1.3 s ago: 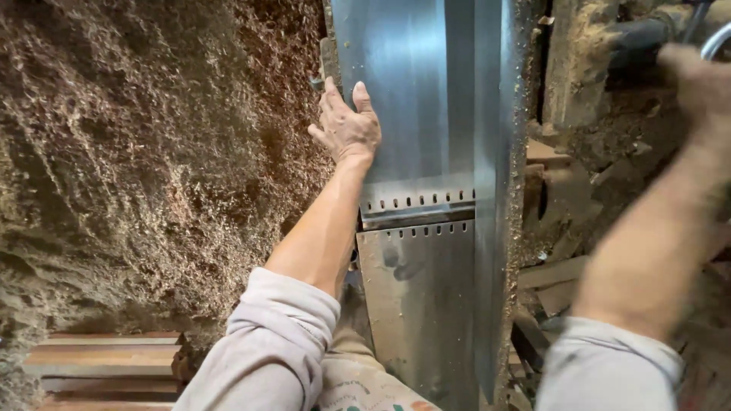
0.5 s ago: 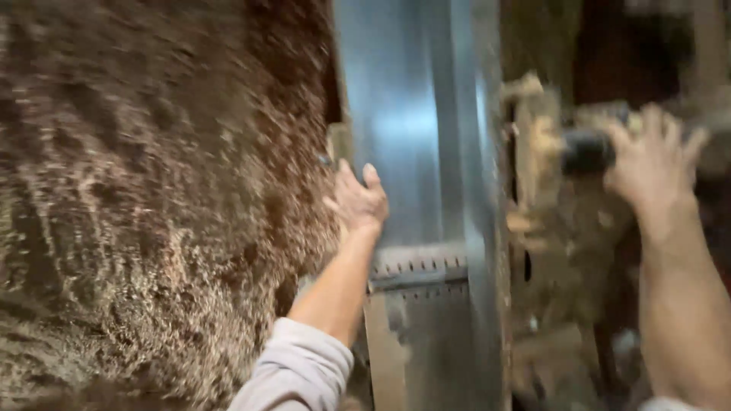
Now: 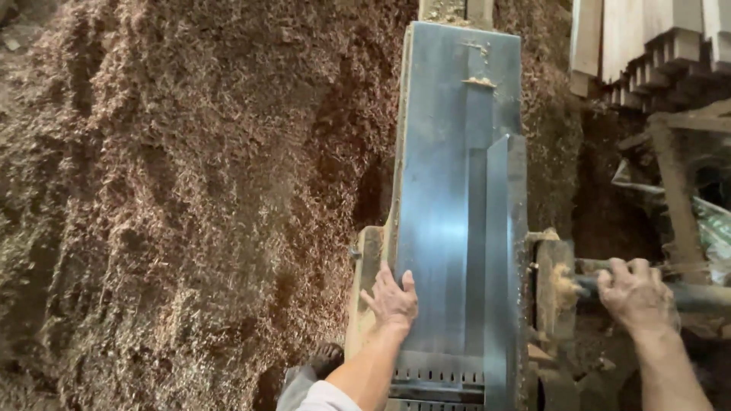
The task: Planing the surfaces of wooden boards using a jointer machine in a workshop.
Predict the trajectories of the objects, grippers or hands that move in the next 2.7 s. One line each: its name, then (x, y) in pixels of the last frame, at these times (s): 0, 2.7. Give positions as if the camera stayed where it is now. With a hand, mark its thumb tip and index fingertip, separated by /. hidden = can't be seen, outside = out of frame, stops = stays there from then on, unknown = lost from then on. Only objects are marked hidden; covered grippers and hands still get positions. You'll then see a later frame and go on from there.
left hand: (407, 271)/(382, 260) outside
right hand: (607, 279)/(614, 269) outside

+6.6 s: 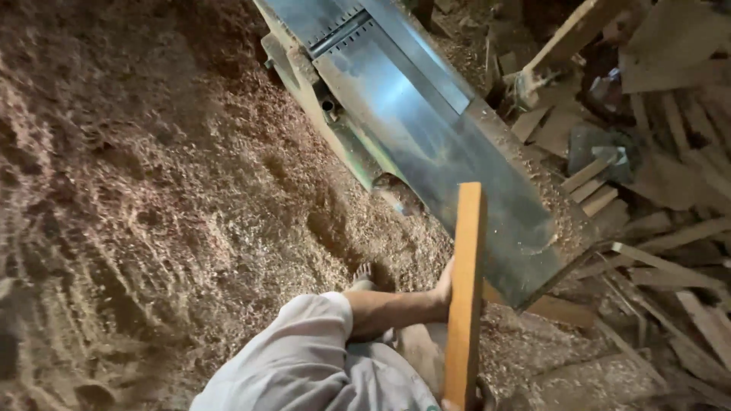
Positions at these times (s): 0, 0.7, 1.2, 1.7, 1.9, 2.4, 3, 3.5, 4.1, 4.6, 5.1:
orange-brown wooden board: (465, 295) (464, 179) (443, 115) (433, 113) (433, 112) (454, 141) (479, 106) (459, 145) (429, 111) (423, 105) (429, 105)
left hand: (481, 262)/(489, 281) (396, 234)/(395, 244) (360, 292)/(361, 299) (366, 282)/(365, 287) (368, 270)/(365, 273) (443, 217)/(422, 175) (492, 134)/(476, 126) (432, 131)/(435, 144) (358, 267)/(362, 272) (366, 283)/(366, 291) (379, 213)/(374, 210)

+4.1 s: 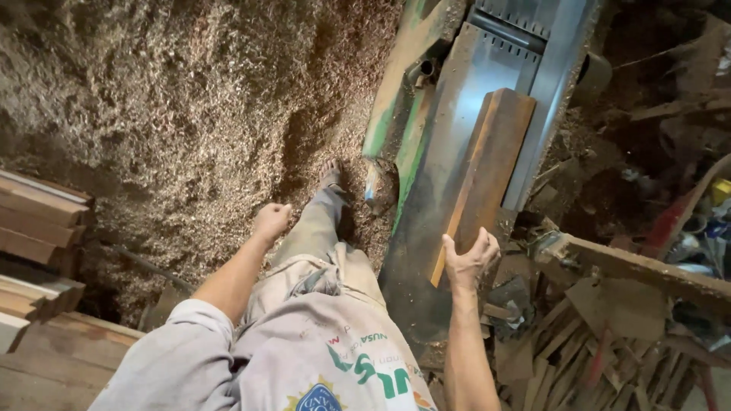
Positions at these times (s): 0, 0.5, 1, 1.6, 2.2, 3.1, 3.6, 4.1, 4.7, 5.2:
orange-brown wooden board: (484, 185) (486, 175) (489, 182) (493, 168) (505, 135) (515, 108) (522, 80) (534, 43) (545, 1) outside
left hand: (296, 210)/(294, 214) (288, 227)/(280, 230) (361, 198)/(360, 190) (486, 191)/(473, 166) (493, 166)/(484, 138) (454, 123)/(447, 97) (309, 145)/(291, 126) (312, 143)/(293, 130) (300, 156)/(278, 150) (317, 120)/(297, 110)
right hand: (446, 239)/(482, 229) (453, 216)/(476, 206) (456, 216)/(489, 210) (472, 207)/(484, 195) (485, 174)/(500, 161) (482, 143)/(500, 129) (490, 117)/(508, 103) (503, 83)/(520, 70) (513, 45)/(530, 32) (525, 6)/outside

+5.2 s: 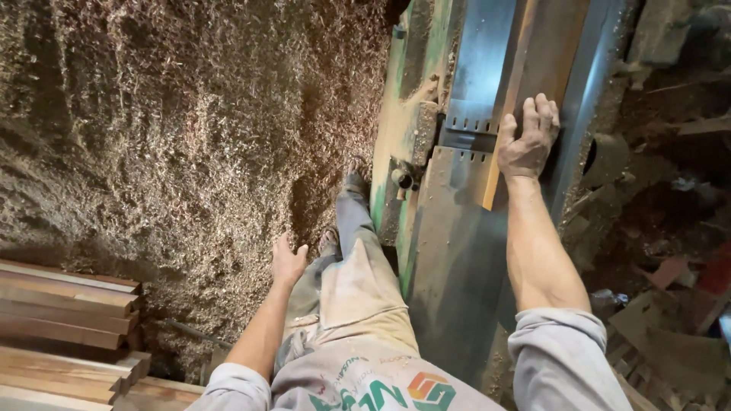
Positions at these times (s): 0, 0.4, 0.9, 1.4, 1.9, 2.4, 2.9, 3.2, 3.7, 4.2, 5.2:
orange-brown wooden board: (537, 74) (540, 41) (545, 16) (544, 7) outside outside (357, 83) (317, 195) (274, 235) (330, 294) (467, 410)
left hand: (306, 246)/(286, 233) (300, 241)/(281, 233) (305, 216)/(286, 207) (302, 218)/(283, 208) (298, 221)/(278, 214) (306, 203)/(287, 196) (313, 132)/(314, 134) (305, 170)/(308, 172) (268, 224)/(263, 218) (314, 272)/(315, 261) (469, 373)/(464, 360)
right hand: (509, 115)/(529, 98) (522, 74)/(538, 55) (529, 39)/(546, 19) (529, 27)/(547, 6) outside outside (391, 123)/(356, 118) (339, 212)/(300, 222) (331, 325)/(344, 290) (364, 394)/(384, 358) outside

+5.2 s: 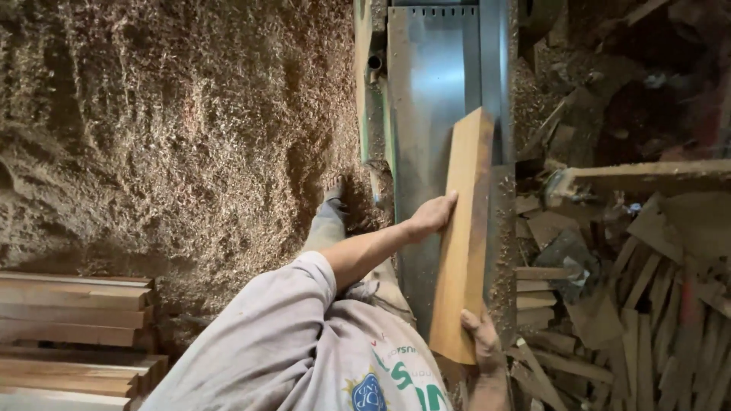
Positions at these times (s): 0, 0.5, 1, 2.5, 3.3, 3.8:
orange-brown wooden board: (463, 234) (470, 187) (466, 152) (466, 71) (464, 31) outside
left hand: (454, 190)/(454, 202) (454, 203)/(448, 176) (458, 176)/(465, 138) (460, 94)/(469, 61) (461, 36)/(471, 12) outside
right hand: (464, 311)/(455, 297) (438, 265)/(481, 239) (445, 210)/(469, 193) (452, 102)/(460, 85) (450, 53)/(460, 34) (445, 20)/(457, 5)

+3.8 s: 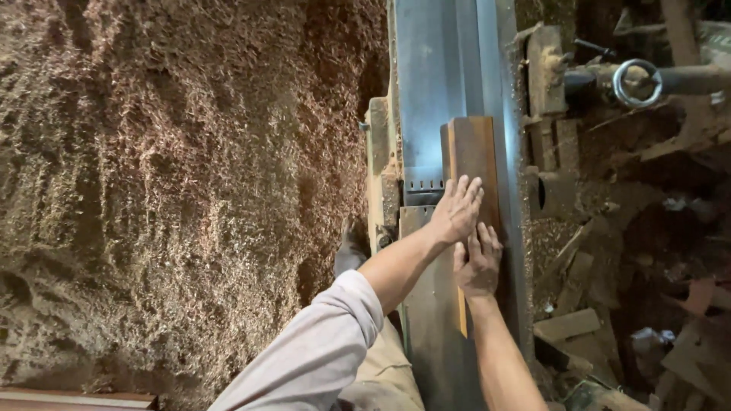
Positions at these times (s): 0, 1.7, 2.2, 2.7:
orange-brown wooden board: (474, 217) (467, 108) (465, 80) (438, 31)
left hand: (471, 212)/(481, 191) (329, 257)/(323, 260) (302, 242)/(291, 242) unknown
right hand: (460, 243)/(471, 228) (454, 124)/(464, 108) (452, 95)/(462, 79) (413, 47)/(456, 34)

